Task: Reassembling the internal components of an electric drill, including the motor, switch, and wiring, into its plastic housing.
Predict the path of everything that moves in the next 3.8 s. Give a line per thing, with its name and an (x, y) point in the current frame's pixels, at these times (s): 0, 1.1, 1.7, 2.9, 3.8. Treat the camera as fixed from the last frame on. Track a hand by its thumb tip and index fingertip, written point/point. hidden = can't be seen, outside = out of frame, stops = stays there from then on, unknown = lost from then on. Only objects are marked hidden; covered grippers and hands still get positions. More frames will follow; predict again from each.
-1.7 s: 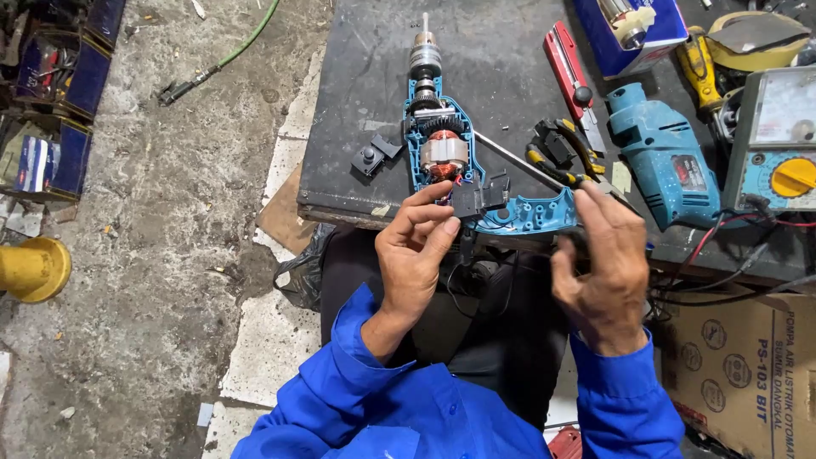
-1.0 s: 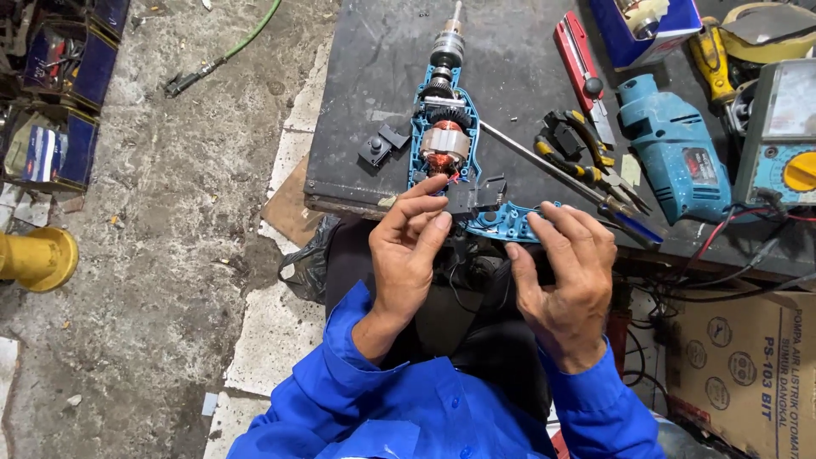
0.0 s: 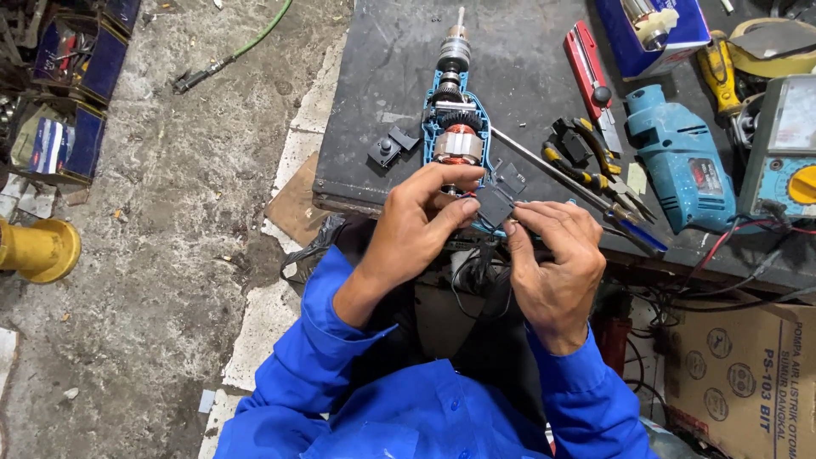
left hand: (474, 202)/(480, 171) (498, 218)/(508, 171) (493, 197)/(506, 162) (484, 199)/(514, 169) (491, 246)/(519, 215)
right hand: (508, 218)/(514, 211) (500, 226)/(511, 219) (502, 222)/(505, 224) (530, 215)/(533, 209) (526, 219)/(532, 208)

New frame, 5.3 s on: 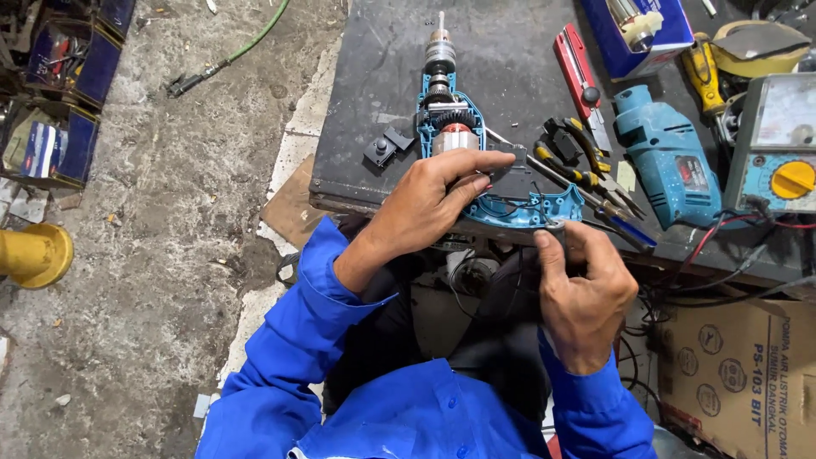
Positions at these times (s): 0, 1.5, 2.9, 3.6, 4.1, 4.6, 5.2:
black power cord with sleeve: (561, 242) (561, 230) (551, 237) (545, 229) (540, 243) (542, 221) (536, 223)
left hand: (488, 178)/(515, 156) (489, 181)/(503, 140) (507, 196)/(511, 149) (509, 184)/(512, 142) (510, 183)/(510, 143) (510, 182)/(511, 143) (504, 182)/(507, 143)
right hand: (541, 230)/(557, 225) (540, 218)/(562, 195) (538, 226)/(549, 203) (533, 221)/(560, 190) (532, 219)/(524, 215) (519, 230)/(504, 227) (510, 228)/(514, 228)

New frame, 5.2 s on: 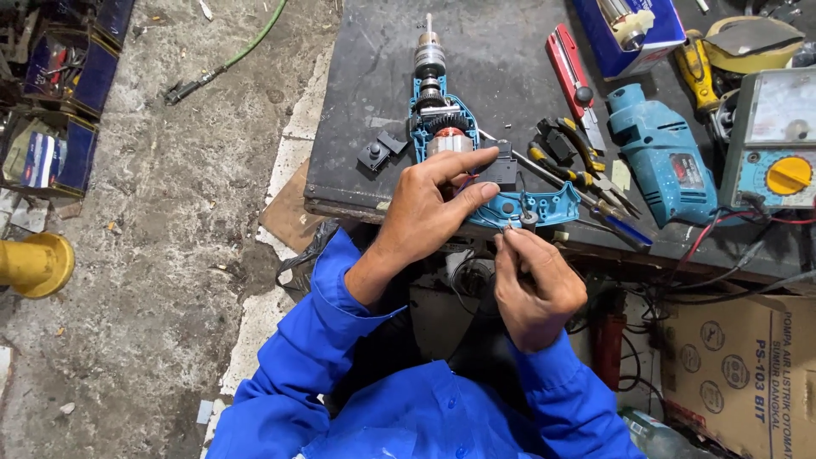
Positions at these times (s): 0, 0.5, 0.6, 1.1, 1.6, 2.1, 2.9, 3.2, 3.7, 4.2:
black trigger switch: (498, 170) (500, 174) (500, 174) (491, 181) (500, 185) (503, 183) (503, 185) (499, 186) (496, 175) (484, 176)
black power cord with sleeve: (528, 226) (530, 224) (530, 224) (532, 224) (532, 222) (528, 224) (519, 237) (519, 234) (519, 240) (505, 244)
left hand: (494, 185)/(496, 147) (480, 171)/(500, 149) (478, 168)/(498, 148) (498, 216)/(498, 131) (497, 200)/(523, 161) (510, 196)/(533, 146) (503, 200)/(529, 164) (499, 201)/(527, 162) (493, 190)/(519, 151) (481, 192)/(504, 149)
right hand: (502, 231)/(506, 231) (514, 227)/(520, 220) (514, 228)/(520, 220) (513, 227)/(522, 218) (516, 227)/(518, 223) (508, 229)/(511, 231) (527, 232)/(544, 200) (504, 230)/(533, 196) (537, 223)/(537, 191) (511, 238)/(505, 173)

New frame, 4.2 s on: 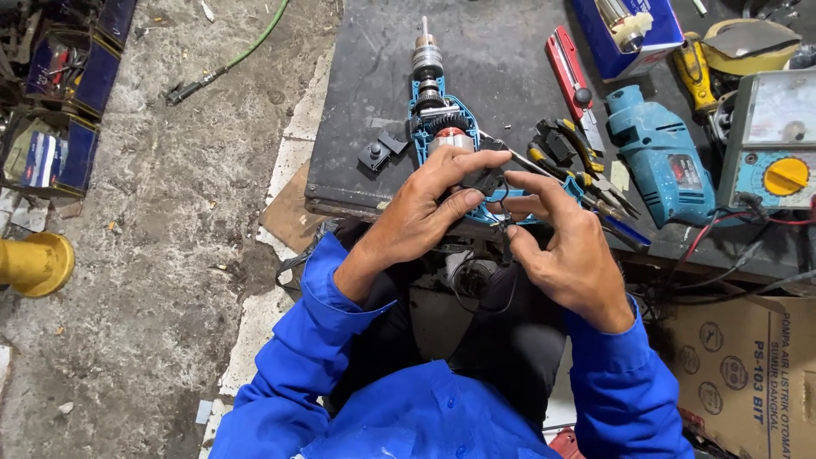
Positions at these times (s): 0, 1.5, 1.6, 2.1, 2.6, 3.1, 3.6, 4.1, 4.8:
left hand: (481, 190)/(504, 148) (478, 195)/(502, 163) (477, 193)/(504, 155) (470, 194)/(500, 161) (471, 194)/(501, 166) (466, 196)/(492, 169) (469, 190)/(499, 160) (458, 190)/(485, 161) (477, 197)/(508, 169)
right hand: (510, 236)/(505, 172) (511, 230)/(511, 187) (516, 223)/(511, 189) (526, 191)/(522, 179) (522, 189)/(520, 181) (510, 195)/(506, 188) (495, 194)/(493, 187) (506, 188)/(499, 182) (513, 198)/(525, 187)

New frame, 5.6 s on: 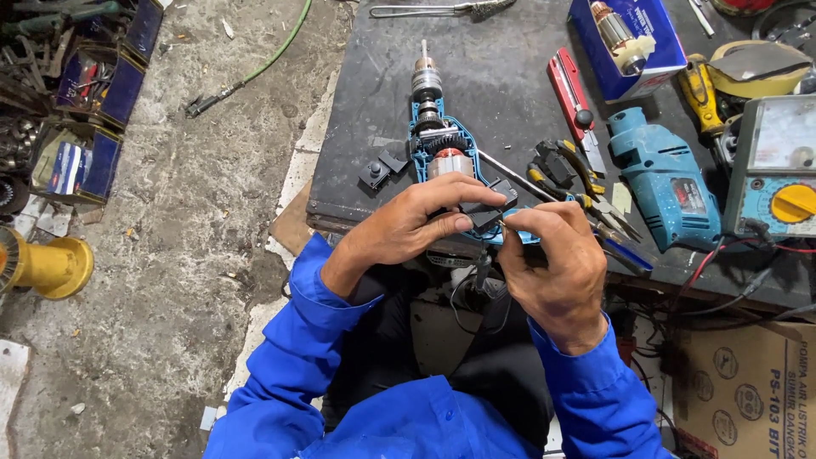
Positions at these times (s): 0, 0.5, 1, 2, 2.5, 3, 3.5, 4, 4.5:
right hand: (512, 228)/(509, 220) (514, 222)/(507, 220) (508, 234)/(538, 206) (517, 229)/(517, 225) (515, 227)/(514, 223) (516, 223)/(527, 213) (512, 222)/(510, 213) stops

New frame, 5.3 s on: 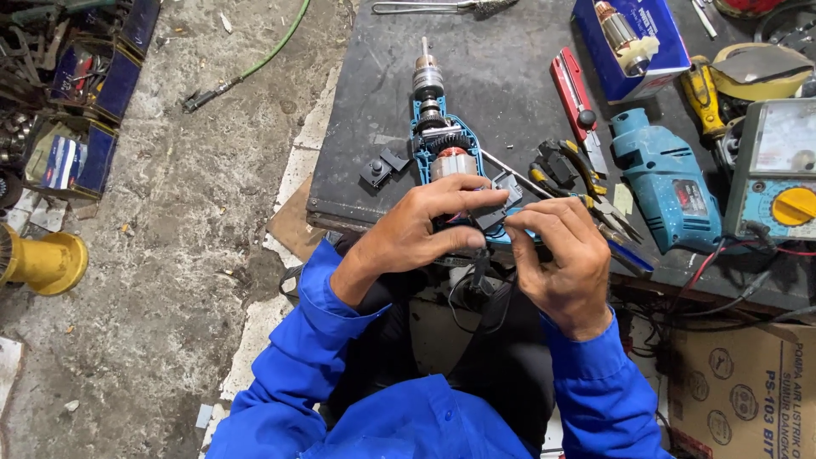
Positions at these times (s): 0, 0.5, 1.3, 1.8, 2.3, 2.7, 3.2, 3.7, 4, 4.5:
left hand: (486, 238)/(507, 191) (487, 237)/(501, 186) (487, 236)/(504, 189) (486, 236)/(506, 191) (490, 237)/(512, 194) (487, 234)/(508, 187) (489, 231)/(505, 181) (489, 228)/(503, 175) (491, 229)/(504, 175) (494, 239)/(505, 184)
right hand: (514, 219)/(510, 220) (510, 227)/(511, 219) (505, 231)/(509, 213) (504, 232)/(507, 216) (506, 233)/(511, 220) (506, 225)/(508, 213) (522, 219)/(513, 207) (520, 228)/(523, 210) (502, 237)/(511, 228) (500, 242)/(511, 233)

